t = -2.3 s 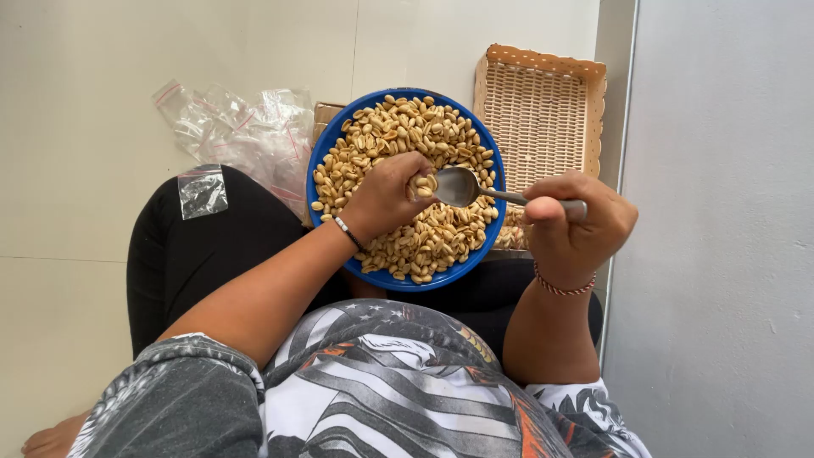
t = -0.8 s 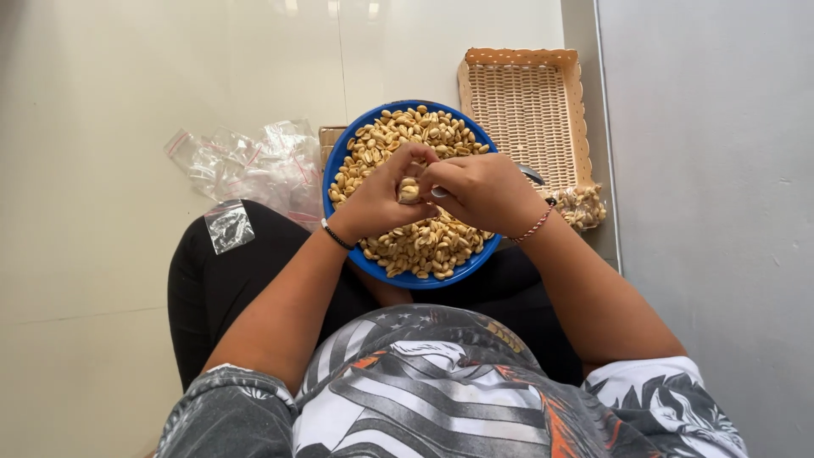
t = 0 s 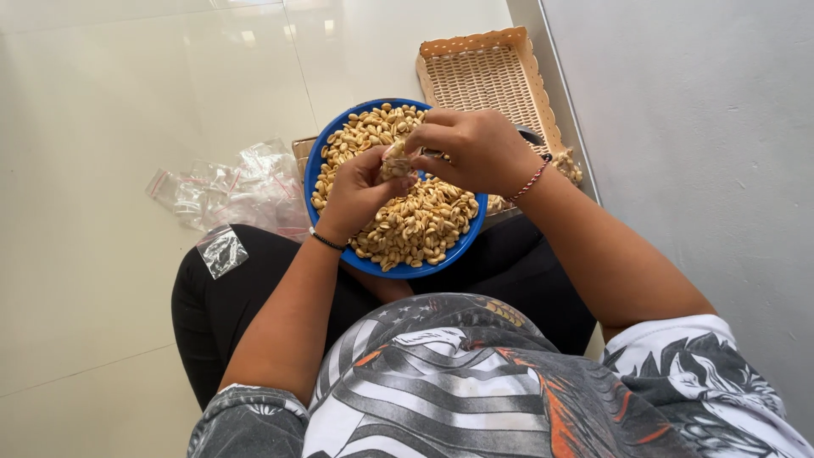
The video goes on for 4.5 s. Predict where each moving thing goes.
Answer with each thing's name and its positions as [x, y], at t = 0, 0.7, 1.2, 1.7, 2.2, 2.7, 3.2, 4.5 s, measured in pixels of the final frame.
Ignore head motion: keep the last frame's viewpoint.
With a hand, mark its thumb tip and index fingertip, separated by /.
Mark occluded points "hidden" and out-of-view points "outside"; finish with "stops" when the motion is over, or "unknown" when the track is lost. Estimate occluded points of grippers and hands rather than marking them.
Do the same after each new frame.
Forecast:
metal spoon: [519, 132] [527, 129] [591, 148] [562, 196] [563, 197] [565, 202] [579, 201] [457, 173]
small clear zip bag: [397, 160] [396, 161] [448, 149] [495, 188] [490, 201] [495, 198] [506, 194] hidden
left hand: [413, 184]/[407, 152] [410, 176]/[402, 142] [426, 186]/[385, 109] [336, 134]/[310, 104] [340, 138]/[318, 111] [292, 124]/[270, 103] [284, 185]/[263, 196] [266, 161]/[267, 153]
right hand: [411, 159]/[409, 149] [410, 170]/[418, 155] [439, 169]/[451, 145] [481, 168]/[499, 168] [483, 179]/[494, 173] [493, 179]/[494, 177] [503, 165]/[506, 160] [420, 180]/[415, 176]

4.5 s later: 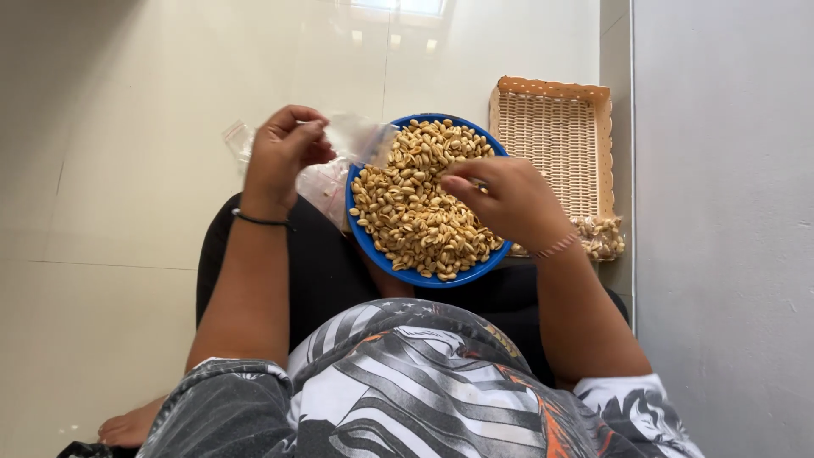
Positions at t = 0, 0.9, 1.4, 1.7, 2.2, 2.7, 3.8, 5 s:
metal spoon: [483, 187] [459, 181] [478, 189] [544, 208] [546, 218] [536, 173] [532, 172] [482, 154]
small clear zip bag: [357, 140] [427, 170] [446, 187] [445, 187] [437, 193] [403, 161] [419, 176] [422, 184]
left hand: [320, 126]/[323, 120] [430, 168]/[421, 165] [437, 182]/[434, 191] [432, 182]/[432, 189] [448, 199]/[454, 160] [414, 177]/[408, 134] [425, 188]/[425, 153] [437, 187]/[436, 163]
right hand: [446, 181]/[444, 179] [432, 175]/[440, 175] [456, 182]/[460, 183] [459, 192]/[456, 196] [461, 192]/[448, 186] [584, 132]/[545, 132] [599, 140]/[547, 165] [500, 127]/[497, 146]

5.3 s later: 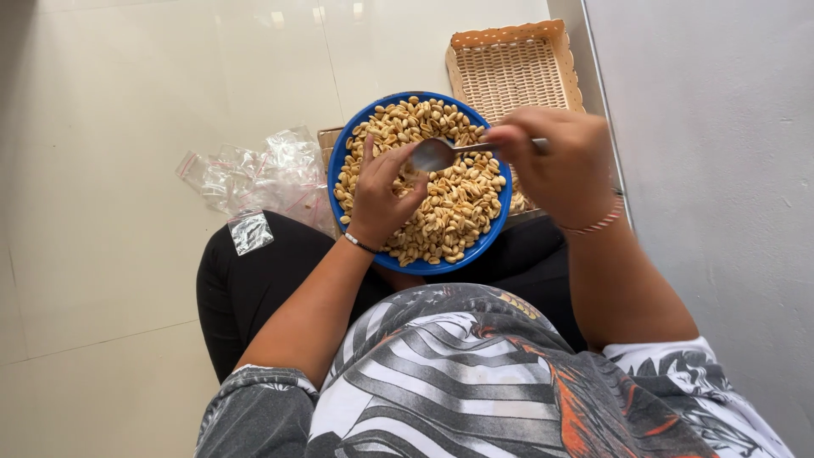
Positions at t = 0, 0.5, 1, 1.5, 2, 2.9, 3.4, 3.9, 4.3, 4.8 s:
metal spoon: [476, 148] [484, 147] [515, 133] [477, 137] [451, 154] [451, 172] [453, 163] [509, 136] [492, 154] [495, 136]
left hand: [425, 177]/[418, 145] [416, 177]/[411, 141] [420, 176]/[413, 142] [426, 179]/[420, 145] [427, 178]/[417, 145] [428, 182]/[417, 162] [423, 176]/[415, 160] [425, 172]/[417, 169] stops
right hand: [491, 123]/[499, 144] [514, 109]/[500, 137] [572, 84]/[536, 118] [494, 99]/[491, 123] [457, 139]/[473, 151] [455, 173]/[460, 176] [462, 171]/[466, 171] [533, 99]/[523, 120] [531, 113]/[506, 143] [524, 86]/[510, 122]

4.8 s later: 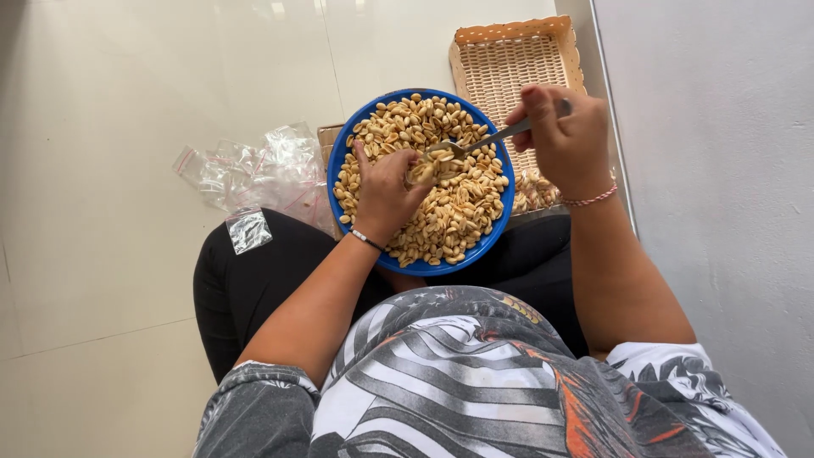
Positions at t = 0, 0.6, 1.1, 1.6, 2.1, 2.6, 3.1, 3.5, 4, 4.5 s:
metal spoon: [496, 135] [468, 156] [479, 162] [451, 172] [458, 164] [494, 185] [522, 201] [533, 203] [562, 204] [581, 204]
small clear zip bag: [418, 172] [416, 178] [414, 174] [408, 175] [406, 170] [414, 171] [403, 177] [416, 177] [542, 165] hidden
left hand: [435, 177]/[420, 161] [435, 180]/[420, 158] [432, 175]/[417, 157] [430, 177]/[417, 154] [425, 171]/[406, 133] [435, 173]/[403, 121] [424, 177]/[395, 129] [425, 183]/[410, 129] [329, 123]/[293, 89] [283, 123]/[247, 100]
right hand: [527, 84]/[512, 121] [488, 139]/[492, 152] [501, 177]/[491, 169] [460, 186]/[459, 183] [470, 174]/[467, 170] [432, 166]/[443, 146] [408, 185]/[416, 163] [418, 189]/[426, 158] [531, 148]/[549, 151] [501, 179]/[515, 180]

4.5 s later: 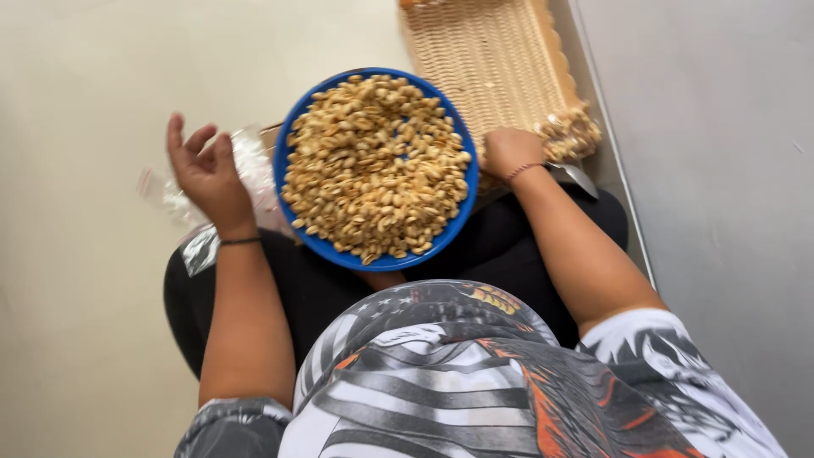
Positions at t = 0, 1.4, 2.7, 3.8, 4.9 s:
metal spoon: [565, 170] hidden hidden [487, 125] [353, 149]
small clear zip bag: hidden [352, 131] [373, 175] [330, 178] [361, 165]
left hand: [220, 136]/[175, 119] [332, 141]/[315, 138] [394, 183]/[366, 137] [365, 169]/[337, 172] [381, 158]/[356, 150]
right hand: [475, 155]/[493, 153] [379, 154]/[382, 162] [396, 167]/[394, 169] [571, 64]/[520, 78] [329, 137]/[380, 135]

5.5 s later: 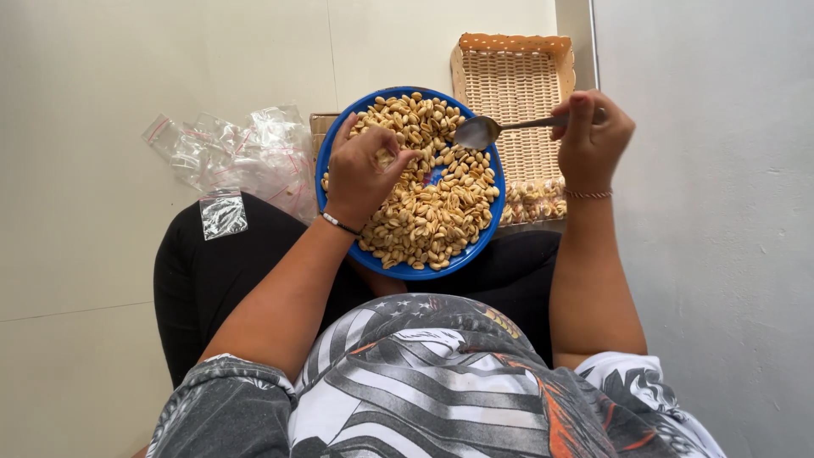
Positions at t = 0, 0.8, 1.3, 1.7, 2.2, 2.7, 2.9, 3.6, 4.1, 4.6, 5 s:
metal spoon: [524, 125] [525, 138] [480, 142] [490, 135] [457, 167] [523, 131] [527, 153] [512, 157] [499, 150] [483, 153] [475, 170]
small clear zip bag: [387, 156] [410, 162] [415, 159] [414, 158] [401, 163] [396, 158] [398, 161] [403, 162] [416, 167] stops
left hand: [415, 151]/[395, 152] [425, 160]/[408, 157] [423, 162]/[415, 153] [429, 167]/[414, 152] [431, 162]/[413, 153] [412, 185]/[408, 143] [426, 172]/[414, 158] [430, 176]/[408, 160] [418, 168]/[412, 157] [427, 176]/[412, 152] [435, 179]/[418, 156]
right hand: [583, 89]/[552, 118] [600, 91]/[552, 126] [488, 113]/[494, 129] [491, 104]/[522, 130] [457, 183]/[471, 176] [561, 119]/[553, 132] [556, 116]/[549, 143] [560, 123]/[535, 150] [528, 112]/[521, 142] [505, 139]/[509, 160] [506, 196]/[503, 185]

